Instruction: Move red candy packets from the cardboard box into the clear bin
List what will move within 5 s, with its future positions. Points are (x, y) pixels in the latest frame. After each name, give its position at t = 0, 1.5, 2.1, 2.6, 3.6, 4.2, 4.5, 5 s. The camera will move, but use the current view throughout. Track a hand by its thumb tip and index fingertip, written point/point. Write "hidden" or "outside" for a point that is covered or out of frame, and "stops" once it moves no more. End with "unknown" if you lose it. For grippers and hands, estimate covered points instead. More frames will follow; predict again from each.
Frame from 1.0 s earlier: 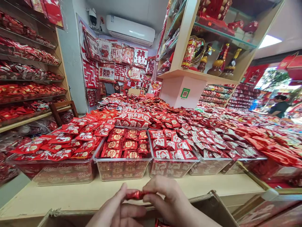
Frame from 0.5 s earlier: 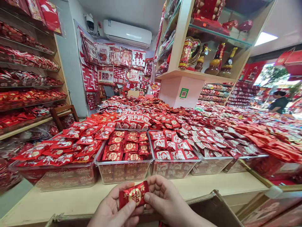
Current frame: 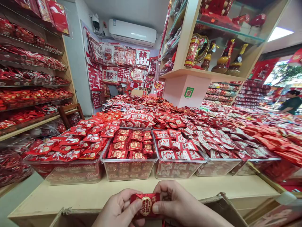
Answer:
red candy packet with gold emblem: (145, 205) (116, 154) (121, 151) stops
red candy packet with gold emblem: hidden hidden hidden hidden (158, 226) (157, 222) stops
left hand: (146, 195)/(146, 199) (133, 189)/(134, 197) outside outside outside (165, 218)/(167, 222) (160, 205)/(164, 210) (162, 222)/(153, 205)
right hand: (150, 209)/(155, 203) (121, 150)/(122, 149) outside outside outside (169, 215)/(171, 223) (174, 218)/(172, 219) (170, 226)/outside

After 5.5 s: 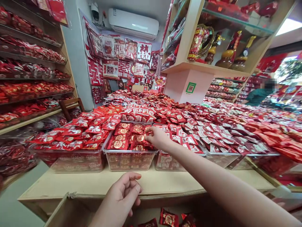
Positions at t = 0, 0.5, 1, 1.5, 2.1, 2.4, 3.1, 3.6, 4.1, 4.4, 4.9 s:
red candy packet with gold emblem: hidden hidden hidden hidden hidden hidden outside (159, 226) (147, 189) (142, 177) (135, 138)
left hand: (142, 183)/(141, 177) (146, 190)/(148, 186) (157, 222)/(160, 217) (152, 215)/(158, 210) (153, 214)/(158, 211) (152, 216)/(159, 215) (160, 226)/(163, 215) (160, 221)/(158, 222) (146, 177)/(143, 170) (135, 168)/(131, 160) (133, 181)/(137, 177)
right hand: (146, 138)/(145, 133) (148, 136)/(149, 138) outside (182, 225)/(177, 217) outside outside outside outside (156, 186)/(155, 181) (148, 166)/(152, 168) (126, 131)/(128, 129)

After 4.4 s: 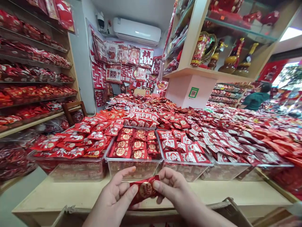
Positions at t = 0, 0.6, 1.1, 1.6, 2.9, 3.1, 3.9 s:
red candy packet with gold emblem: (145, 189) (138, 145) (136, 148) (142, 142) stops
left hand: (140, 181)/(135, 170) (136, 194)/(141, 189) (138, 199)/(142, 198) outside unknown
right hand: (155, 179)/(158, 180) (129, 138)/(132, 135) (130, 141)/(131, 142) outside outside outside outside

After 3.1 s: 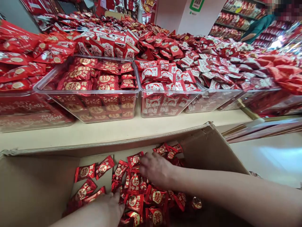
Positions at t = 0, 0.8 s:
left hand: outside/(123, 208) outside/(147, 226)
right hand: (149, 177)/(144, 173) (152, 192)/(143, 187)

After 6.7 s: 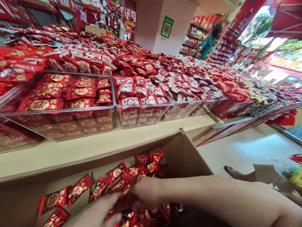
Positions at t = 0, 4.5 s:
left hand: (124, 206)/(129, 199) (100, 203)/(110, 184)
right hand: (131, 213)/(132, 207) (139, 195)/(136, 185)

